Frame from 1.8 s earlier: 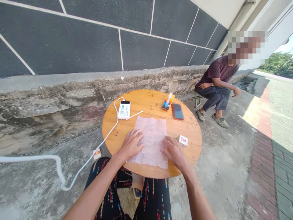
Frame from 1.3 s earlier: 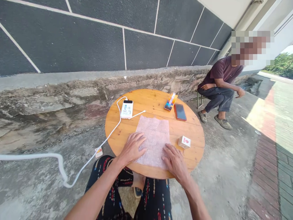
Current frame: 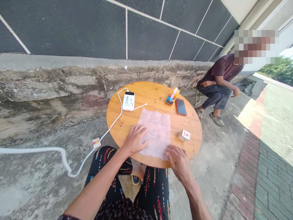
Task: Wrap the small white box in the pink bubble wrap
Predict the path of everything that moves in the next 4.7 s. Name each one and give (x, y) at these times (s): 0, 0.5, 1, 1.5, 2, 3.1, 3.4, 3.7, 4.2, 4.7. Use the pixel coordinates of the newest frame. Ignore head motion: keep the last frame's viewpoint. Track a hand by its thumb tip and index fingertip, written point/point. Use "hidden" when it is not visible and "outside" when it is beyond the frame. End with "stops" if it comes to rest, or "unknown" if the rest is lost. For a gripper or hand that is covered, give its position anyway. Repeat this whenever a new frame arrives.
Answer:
small white box with red logo: (184, 136) (184, 136) (184, 136) (184, 136) (156, 131) stops
right hand: (169, 152)/(165, 149) (157, 131)/(155, 126) (180, 146)/(176, 143) (185, 139)/(189, 130) (158, 135)/(159, 123) (156, 136)/(157, 124) (156, 136)/(157, 124) (157, 136)/(157, 124) (158, 136)/(156, 124) (166, 141)/(166, 133)

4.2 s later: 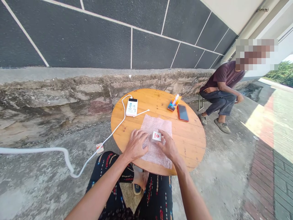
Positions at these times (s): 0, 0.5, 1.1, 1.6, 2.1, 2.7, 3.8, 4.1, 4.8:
pink bubble wrap sheet: (155, 141) (155, 141) (155, 141) (155, 141) (155, 141) (155, 141) (157, 131) (158, 131) (157, 136)
left hand: (147, 146)/(151, 135) (145, 145)/(150, 134) (142, 143)/(148, 134) (141, 150)/(147, 144) (132, 216)/(135, 219) (136, 214)/(141, 217) (155, 139)/(155, 136) (156, 134)/(156, 135) (157, 139)/(157, 141)
right hand: (159, 142)/(158, 130) (168, 147)/(167, 138) (168, 157)/(167, 149) (175, 157)/(173, 151) (174, 156)/(172, 152) (156, 163)/(153, 160) (170, 141)/(167, 140) (169, 139)/(167, 140) (173, 143)/(172, 145)

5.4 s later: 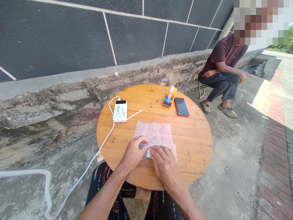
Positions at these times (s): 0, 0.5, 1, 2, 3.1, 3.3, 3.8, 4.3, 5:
small white box with red logo: (149, 152) (149, 150) (150, 149) (149, 148) (151, 152) (152, 151) (154, 150) stops
pink bubble wrap sheet: (154, 141) (153, 140) (154, 140) (158, 140) (159, 138) (159, 139) (160, 141) (159, 141) (158, 139)
left hand: (149, 145)/(149, 144) (129, 155)/(127, 150) (137, 150)/(136, 156) (145, 148)/(145, 151) (147, 157)/(157, 156) (150, 155)/(156, 155) (150, 155)/(154, 156) (150, 155)/(153, 158) (150, 156)/(151, 158)
right hand: (155, 154)/(149, 151) (154, 153)/(149, 151) (154, 153)/(149, 152) (152, 154)/(150, 154) (160, 154)/(154, 146) (159, 152)/(153, 146) (183, 154)/(182, 155) (167, 153)/(167, 155) (163, 151)/(164, 153)

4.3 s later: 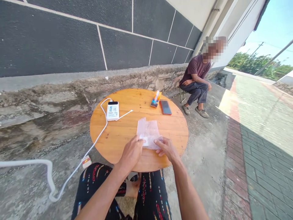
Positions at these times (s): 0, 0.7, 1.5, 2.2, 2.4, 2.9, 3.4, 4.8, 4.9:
left hand: (142, 143)/(144, 146) (141, 144)/(142, 147) (141, 144)/(144, 145) (142, 144)/(148, 145) (142, 144)/(148, 144) (140, 143)/(143, 138) (141, 142)/(145, 142) stops
right hand: (154, 140)/(155, 143) (152, 141)/(152, 142) (154, 139)/(154, 139) (154, 138)/(155, 139) (151, 138)/(151, 136) (148, 140)/(149, 130) (147, 143)/(145, 133) (152, 131)/(145, 131) (151, 131)/(146, 133)

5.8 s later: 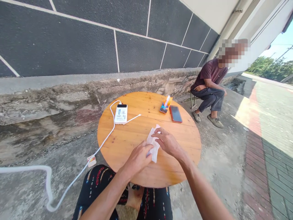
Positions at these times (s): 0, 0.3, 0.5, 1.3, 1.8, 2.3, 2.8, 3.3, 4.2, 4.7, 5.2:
small white box with red logo: (150, 153) (150, 154) (150, 154) (151, 154) (152, 155) (153, 166) (153, 164) (154, 163) (155, 159) (154, 154) (154, 150)
pink bubble wrap sheet: (153, 144) (154, 144) (154, 144) (155, 144) (155, 145) (154, 154) (152, 152) (152, 152) (154, 152) (154, 150) (154, 147)
left hand: (149, 154)/(156, 149) (149, 154)/(156, 149) (150, 155)/(156, 150) (149, 155)/(156, 150) (149, 155)/(157, 150) (150, 165)/(155, 161) (148, 173)/(159, 159) (150, 171)/(158, 162) (151, 165)/(159, 157) (153, 160)/(155, 152) (154, 145)/(153, 150)
right hand: (159, 139)/(152, 138) (162, 145)/(154, 143) (159, 146)/(152, 144) (162, 152)/(154, 147) (155, 161)/(153, 148) (157, 172)/(153, 160) (157, 162)/(152, 158) (155, 172)/(151, 152) (153, 171)/(154, 149) (155, 161)/(154, 150) (154, 149)/(154, 146)

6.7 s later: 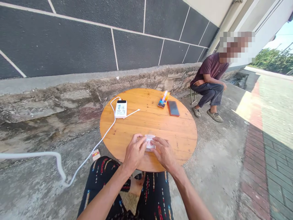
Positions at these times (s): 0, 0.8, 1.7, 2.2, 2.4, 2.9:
left hand: (146, 142)/(148, 136) (148, 146)/(151, 144) stops
right hand: (152, 148)/(150, 143) (153, 137)/(154, 138) (151, 133)/(151, 133) (151, 130)/(151, 130) (152, 131)/(151, 131) (154, 137)/(151, 137)

